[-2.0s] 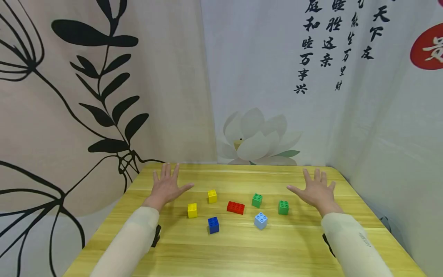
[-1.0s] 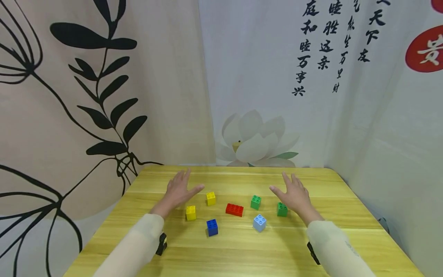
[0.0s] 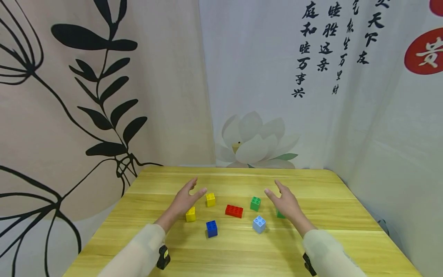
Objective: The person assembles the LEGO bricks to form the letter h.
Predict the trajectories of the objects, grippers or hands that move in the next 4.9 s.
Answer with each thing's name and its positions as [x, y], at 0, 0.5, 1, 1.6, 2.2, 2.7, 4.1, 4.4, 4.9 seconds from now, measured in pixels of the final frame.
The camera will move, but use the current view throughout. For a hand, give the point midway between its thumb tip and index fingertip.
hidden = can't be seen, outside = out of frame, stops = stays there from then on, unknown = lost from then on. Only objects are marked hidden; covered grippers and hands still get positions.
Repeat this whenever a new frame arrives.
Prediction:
dark blue square brick: [211, 229] [211, 229] [211, 229] [211, 229] [212, 228] [212, 228] [220, 225] [222, 225] [224, 224]
light blue square brick: [259, 225] [259, 225] [259, 225] [259, 225] [259, 223] [259, 224] [251, 216] [244, 213] [236, 211]
left hand: [197, 183] [202, 194] [205, 211] [205, 224] [206, 228] [206, 228] [216, 222] [218, 221] [220, 221]
right hand: [267, 184] [266, 191] [264, 202] [258, 215] [256, 222] [257, 224] [248, 213] [241, 210] [233, 208]

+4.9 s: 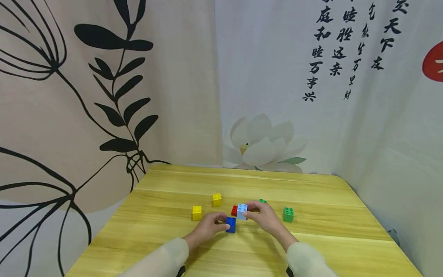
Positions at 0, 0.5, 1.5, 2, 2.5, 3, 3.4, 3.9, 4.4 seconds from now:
light blue square brick: [242, 212] [235, 213] [232, 216] stops
left hand: [226, 222] [226, 222] [226, 222] [226, 222] [226, 219] [227, 218] [227, 219] [226, 222] [223, 212]
right hand: [239, 209] [232, 211] [228, 213] [228, 214] [227, 215] [228, 215] [228, 214] [229, 217] [241, 213]

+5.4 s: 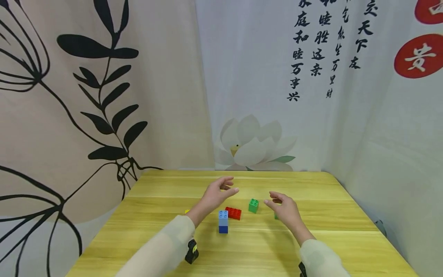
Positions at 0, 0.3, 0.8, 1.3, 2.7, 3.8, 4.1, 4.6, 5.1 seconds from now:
green square brick: [253, 205] [253, 205] [253, 205] [253, 204] [253, 204] [252, 204] [256, 203] [261, 202] [266, 205]
green square brick: [276, 216] [276, 216] [276, 216] [276, 216] [279, 211] [278, 215] [276, 218] [273, 222] [271, 226]
left hand: [232, 182] [245, 182] [255, 189] [252, 200] [250, 203] [248, 203] [251, 201] [257, 200] [261, 202]
right hand: [263, 196] [270, 194] [279, 195] [283, 201] [278, 207] [276, 212] [274, 214] [270, 220] [268, 224]

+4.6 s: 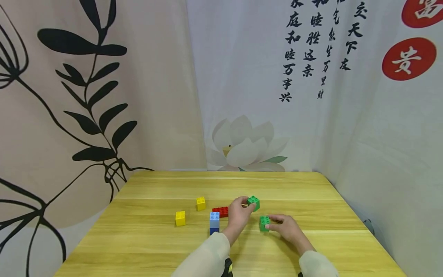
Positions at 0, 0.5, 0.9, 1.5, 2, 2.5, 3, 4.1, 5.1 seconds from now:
green square brick: [253, 203] [258, 207] [259, 212] [261, 215] [262, 219] stops
green square brick: [264, 223] [262, 227] [262, 229] stops
left hand: [249, 202] [253, 204] [253, 208] [256, 212] [257, 215] stops

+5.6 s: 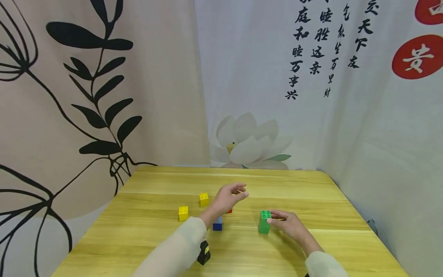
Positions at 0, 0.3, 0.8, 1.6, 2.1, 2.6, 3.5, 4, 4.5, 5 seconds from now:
green square brick: [265, 219] [265, 218] [265, 218] [266, 218] [265, 218] [265, 219] [266, 219] [266, 219] [260, 218] [251, 216]
green square brick: [264, 229] [264, 229] [264, 229] [264, 229] [264, 229] [264, 229] [264, 230] [264, 229] [258, 228] [250, 227]
long red brick: [230, 211] [230, 211] [230, 211] [230, 211] [230, 211] [230, 211] [224, 208] [221, 198] [217, 186] [216, 184]
left hand: [243, 189] [222, 182] [209, 193] [209, 203] [210, 206] [211, 207] [212, 208] [213, 200] [208, 188] [207, 186]
right hand: [264, 215] [264, 215] [264, 215] [264, 215] [264, 215] [264, 215] [265, 216] [265, 215] [259, 215] [250, 213]

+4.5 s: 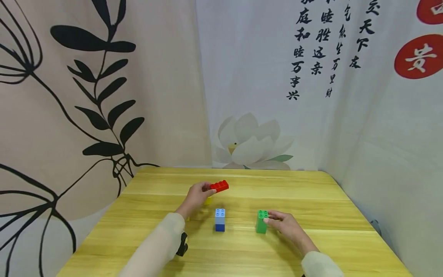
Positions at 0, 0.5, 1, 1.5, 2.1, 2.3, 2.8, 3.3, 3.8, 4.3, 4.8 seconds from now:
green square brick: [262, 218] [253, 216] [247, 216] [243, 216] [237, 217] [236, 217] stops
green square brick: [261, 229] [252, 227] [247, 227] [242, 228] [237, 228] [235, 228] stops
long red brick: [219, 186] [219, 184] [221, 185] [225, 190] [226, 198] [226, 201] [225, 207] stops
left hand: [211, 189] [210, 186] [213, 186] [215, 191] [216, 199] [216, 202] [215, 207] stops
right hand: [261, 215] [252, 213] [246, 214] [241, 214] [235, 215] [234, 214] stops

